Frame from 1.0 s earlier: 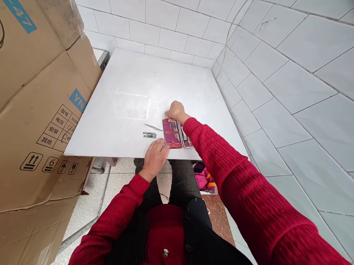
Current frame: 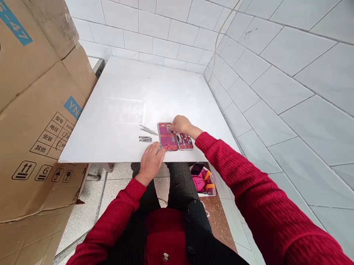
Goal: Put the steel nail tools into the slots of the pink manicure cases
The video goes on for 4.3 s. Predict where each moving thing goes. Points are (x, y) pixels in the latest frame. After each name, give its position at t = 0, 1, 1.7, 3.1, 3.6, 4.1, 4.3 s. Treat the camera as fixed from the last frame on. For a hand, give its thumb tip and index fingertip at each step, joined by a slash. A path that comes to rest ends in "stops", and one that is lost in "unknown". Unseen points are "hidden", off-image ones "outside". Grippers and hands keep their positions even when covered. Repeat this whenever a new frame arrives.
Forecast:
thin steel cuticle pusher: (170, 133) (170, 132) (170, 132) (154, 121) (147, 128) stops
right hand: (171, 129)/(173, 133) (169, 133)/(169, 131) (167, 132)/(169, 135) (154, 120)/(154, 120) (154, 123)/(155, 126) (170, 133)/(168, 135) (163, 133)/(165, 133)

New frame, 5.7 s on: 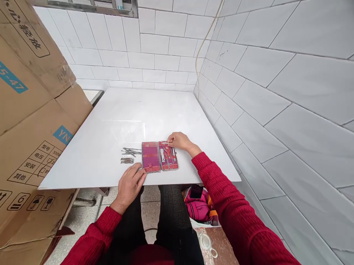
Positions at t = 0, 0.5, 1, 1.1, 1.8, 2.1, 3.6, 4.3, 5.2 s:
steel cuticle nipper: (167, 151) (167, 151) (167, 151) (167, 151) (168, 141) (177, 140) stops
slim steel nail clipper: (163, 155) (163, 155) (163, 155) (163, 155) (163, 155) (163, 155) (183, 155) hidden (186, 154)
short steel tweezers: (169, 146) (170, 143) (176, 137) stops
right hand: (169, 145)/(169, 145) (171, 143)/(172, 144) (177, 138)/(179, 138) (178, 137)/(180, 137) (176, 138)/(176, 141) (187, 136)/(189, 138) (184, 160)/(188, 163) (173, 149)/(176, 154) (185, 144)/(186, 147)

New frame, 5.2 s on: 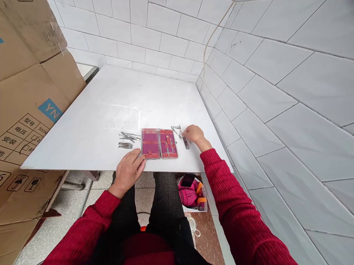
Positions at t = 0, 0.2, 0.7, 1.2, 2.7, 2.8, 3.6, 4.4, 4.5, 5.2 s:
right hand: (185, 134)/(186, 137) (180, 136)/(180, 138) (173, 142)/(173, 141) unknown

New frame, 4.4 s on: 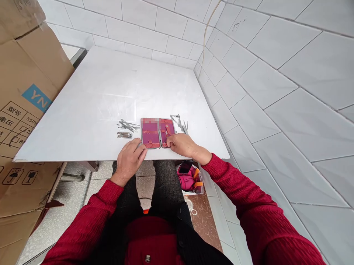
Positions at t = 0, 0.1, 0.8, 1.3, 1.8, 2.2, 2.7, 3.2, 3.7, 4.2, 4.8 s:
small steel scissors: (167, 138) (167, 138) (168, 139) (168, 138) (167, 137) (168, 140) (169, 140) (171, 138) (172, 139) (176, 149) (190, 133)
right hand: (174, 145)/(168, 147) (173, 144)/(167, 146) (171, 143)/(173, 145) (171, 143)/(171, 142) (168, 145)/(169, 147) (167, 148)/(169, 150) (174, 144)/(173, 145) (176, 145)/(174, 146) (177, 145)/(175, 147) (182, 152)/(179, 152) (194, 139)/(192, 139)

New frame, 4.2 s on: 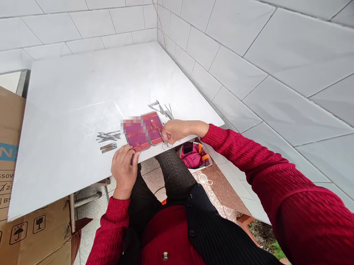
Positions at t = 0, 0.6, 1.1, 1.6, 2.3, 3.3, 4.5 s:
small steel scissors: (165, 141) (174, 117) stops
left hand: (138, 153)/(137, 154) (138, 154)/(137, 154) (137, 151)/(138, 151) (136, 154)/(138, 152) (135, 159)/(137, 150) stops
right hand: (172, 142)/(169, 143) (181, 122)/(180, 122) (182, 117)/(179, 119) (149, 133)/(147, 135) (133, 142)/(128, 146) (134, 138)/(130, 141) (112, 154)/(112, 154)

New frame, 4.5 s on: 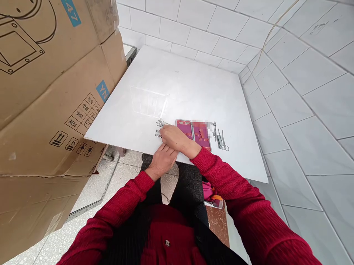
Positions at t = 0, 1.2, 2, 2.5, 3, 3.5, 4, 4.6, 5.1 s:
large steel nail clipper: (159, 135) (190, 145) (184, 147) hidden hidden hidden (185, 146) stops
small steel nail clipper: (158, 131) (158, 131) (158, 131) (158, 131) (158, 131) (164, 133) (191, 140) (188, 142) (188, 144)
right hand: (165, 137)/(163, 137) (196, 147)/(194, 146) (186, 147)/(185, 148) (177, 135)/(176, 137) (167, 132)/(166, 132) (170, 134)/(168, 132) (197, 142)/(195, 141) (194, 143)/(193, 143) (193, 142)/(193, 143)

